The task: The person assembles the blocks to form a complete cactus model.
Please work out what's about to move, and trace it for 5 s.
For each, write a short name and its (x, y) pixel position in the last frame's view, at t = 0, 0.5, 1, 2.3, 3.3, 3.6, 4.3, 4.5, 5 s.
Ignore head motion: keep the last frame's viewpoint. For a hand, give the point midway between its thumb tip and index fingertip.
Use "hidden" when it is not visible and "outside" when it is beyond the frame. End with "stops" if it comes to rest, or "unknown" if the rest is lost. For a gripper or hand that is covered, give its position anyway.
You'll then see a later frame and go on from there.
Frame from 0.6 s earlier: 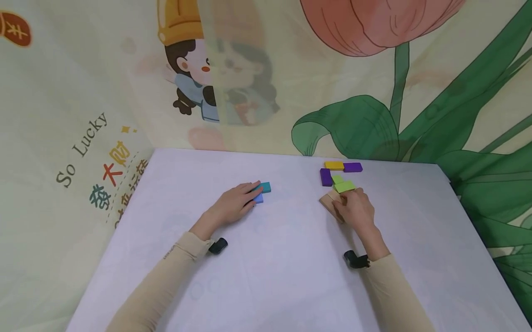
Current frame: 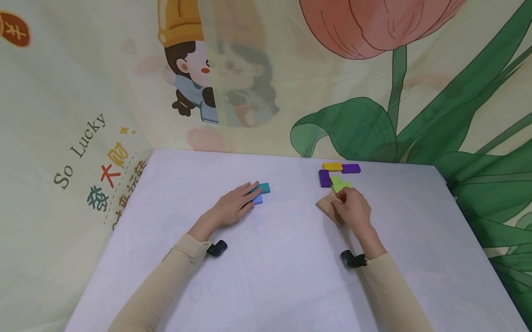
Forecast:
light wooden plank: (335, 203) (321, 209) (294, 245) (289, 271) stops
darker wooden plank: (329, 210) (329, 210) (329, 210) (329, 210) (296, 223) (290, 229) (289, 232) stops
right hand: (336, 201) (322, 196) (294, 232) (328, 205) (295, 211) (289, 218) (288, 222) stops

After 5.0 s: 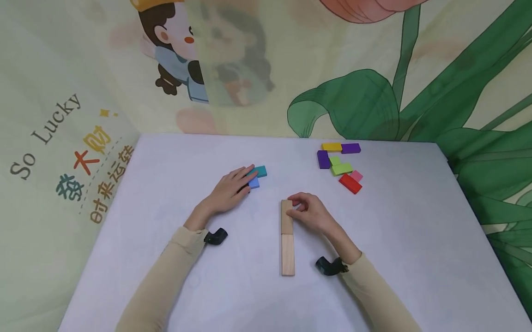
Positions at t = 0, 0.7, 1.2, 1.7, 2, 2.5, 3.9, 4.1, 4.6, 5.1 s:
small pink block: (356, 176) (356, 176) (355, 175) (355, 174) (340, 171) (291, 188) (287, 194) stops
right hand: (286, 207) (290, 201) (354, 168) (357, 170) (342, 164) (290, 184) (290, 181) (316, 162) (335, 157) (344, 163)

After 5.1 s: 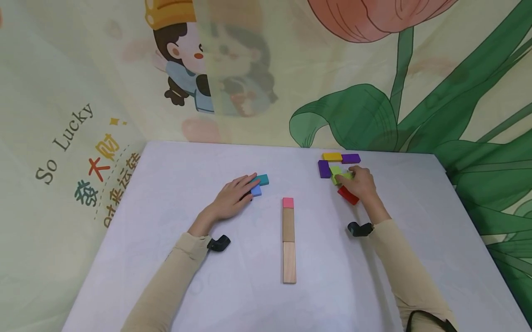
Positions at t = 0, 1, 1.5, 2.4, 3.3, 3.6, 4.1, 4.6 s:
long lime green block: (343, 177) (288, 183) (287, 186) stops
right hand: (344, 173) (289, 175) (287, 178) (287, 182) (340, 189) stops

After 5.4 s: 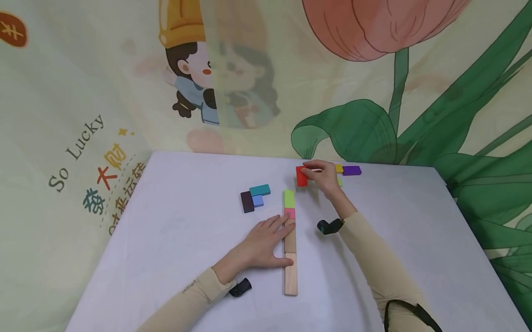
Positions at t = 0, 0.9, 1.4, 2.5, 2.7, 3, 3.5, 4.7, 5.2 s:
red block: (302, 176) (289, 181) stops
small lime green block: (340, 183) (340, 183) (340, 183) (318, 166) (299, 168) (290, 170) stops
purple block: (324, 180) (324, 180) (324, 180) (324, 180) (324, 180) (324, 180) (324, 180) (323, 178) (314, 211)
right hand: (303, 166) (288, 174) (300, 168) (318, 163) (299, 164) (292, 166) (289, 167) (324, 182) (313, 212)

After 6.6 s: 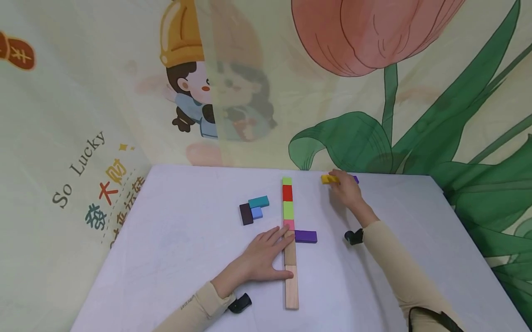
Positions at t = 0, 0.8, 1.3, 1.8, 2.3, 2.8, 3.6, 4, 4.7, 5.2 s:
yellow block: (331, 179) (325, 187) (316, 215) (314, 219) stops
purple block: (355, 179) (355, 179) (355, 179) (355, 179) (355, 179) (355, 179) (355, 179) (348, 180) (318, 188) (312, 202)
right hand: (330, 179) (325, 185) (316, 210) (314, 214) (310, 222) (309, 227) (316, 213) (351, 183) (321, 184) (311, 199)

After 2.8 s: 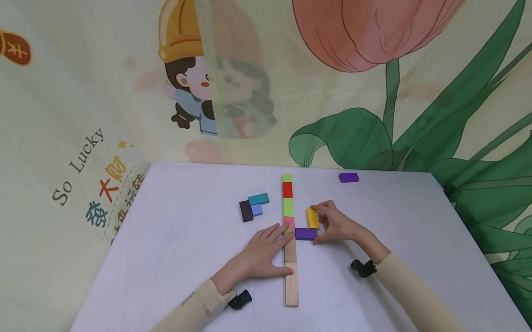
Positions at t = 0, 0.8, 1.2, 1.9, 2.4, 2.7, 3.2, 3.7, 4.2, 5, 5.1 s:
purple block: (349, 177) (349, 177) (349, 177) (318, 185) (312, 199) stops
right hand: (309, 224) (316, 210) (351, 180) (321, 181) (312, 196) (312, 196) (311, 197) (312, 208) (310, 215) stops

